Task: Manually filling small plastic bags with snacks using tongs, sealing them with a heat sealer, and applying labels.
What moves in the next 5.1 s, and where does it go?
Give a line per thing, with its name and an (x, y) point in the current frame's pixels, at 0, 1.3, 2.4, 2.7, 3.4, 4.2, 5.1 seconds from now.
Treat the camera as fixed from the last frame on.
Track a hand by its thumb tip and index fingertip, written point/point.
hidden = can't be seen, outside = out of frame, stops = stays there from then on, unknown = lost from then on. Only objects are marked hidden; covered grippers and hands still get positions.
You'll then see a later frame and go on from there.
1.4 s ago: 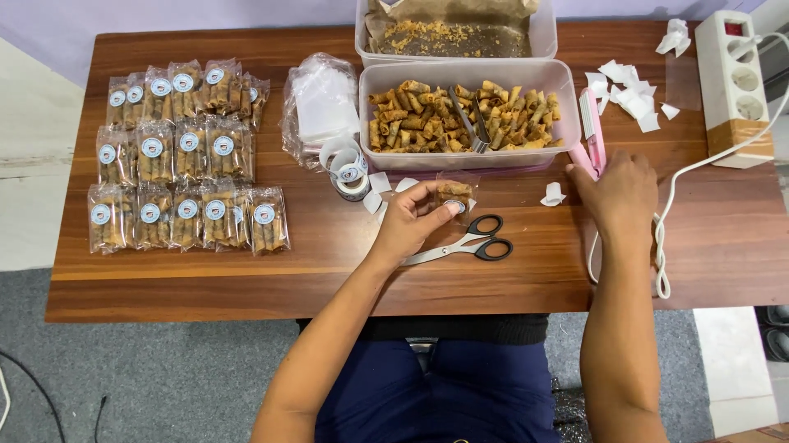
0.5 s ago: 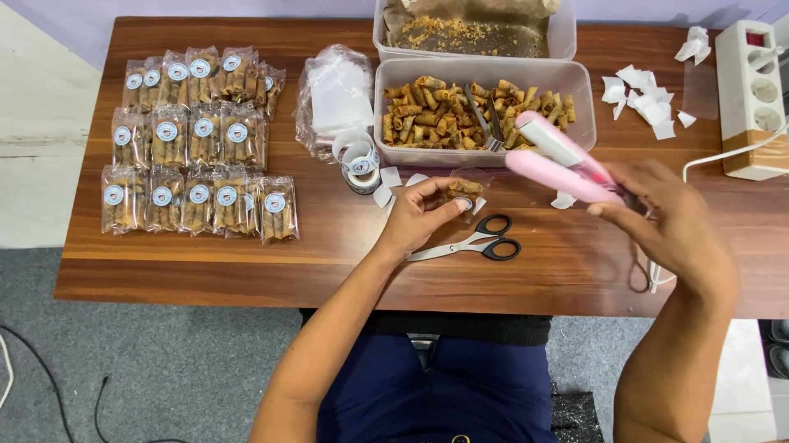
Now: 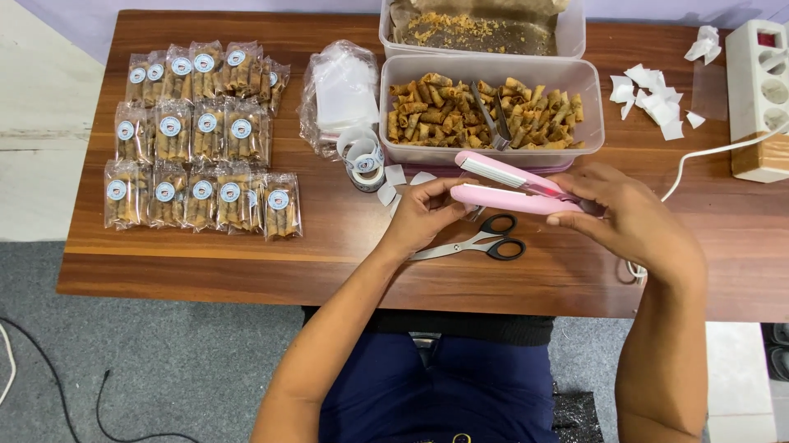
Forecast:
pink heat sealer: (523, 190) (519, 183) (532, 167) (521, 179) (514, 179) (515, 177) (525, 168)
labelled snack packet: (466, 204) (466, 196) (470, 186) (468, 192) (468, 194) (469, 193) (470, 187)
right hand: (555, 221)/(547, 178) (547, 209)/(541, 174) (561, 204)/(551, 169) (551, 213)/(542, 175) (543, 206)/(533, 175) (543, 205)/(537, 175) (554, 204)/(543, 173)

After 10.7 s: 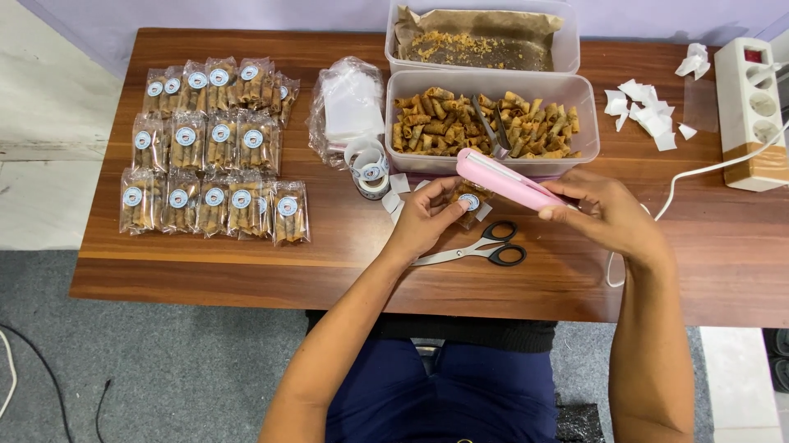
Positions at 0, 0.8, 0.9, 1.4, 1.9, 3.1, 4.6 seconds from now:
pink heat sealer: (517, 185) (646, 140) (631, 148) (612, 168) stops
left hand: (467, 203)/(468, 178) (466, 201)/(466, 177) (465, 201)/(465, 176) (465, 201)/(465, 177) (463, 199)/(461, 178) (454, 185)/(453, 175) (468, 198)/(462, 177)
right hand: (545, 216)/(535, 183) (641, 172)/(661, 200) (626, 175)/(638, 193) (597, 183)/(625, 195) (595, 158)/(597, 158) (466, 183)/(464, 185) (471, 178)/(466, 181)

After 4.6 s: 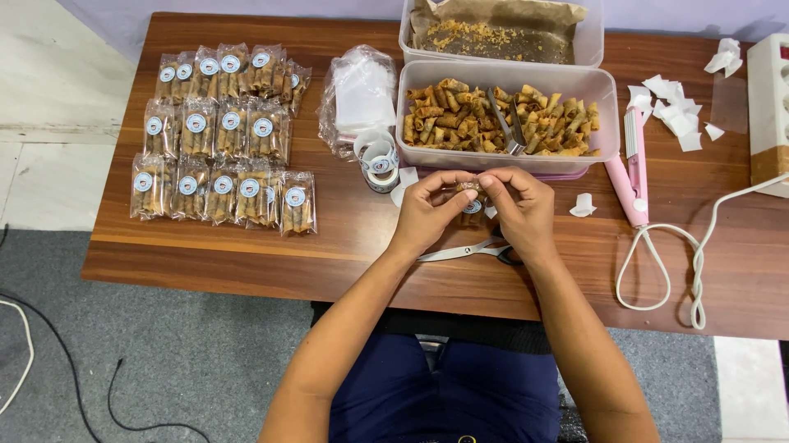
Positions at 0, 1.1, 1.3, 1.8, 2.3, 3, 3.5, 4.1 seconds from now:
labelled snack packet: (471, 201) (376, 195) (333, 199) (288, 199) stops
left hand: (479, 195)/(473, 173) (371, 222)/(348, 185) (340, 234)/(310, 201) (293, 224)/(274, 203) (293, 220)/(279, 202) (343, 144)/(341, 126) (343, 126)/(355, 122) (350, 122)/(348, 119)
right hand: (482, 174)/(477, 177) (376, 201)/(388, 171) (333, 205)/(345, 172) (280, 200)/(292, 173) (284, 188)/(291, 173) (358, 115)/(356, 115) (380, 109)/(376, 118) (381, 113)/(378, 113)

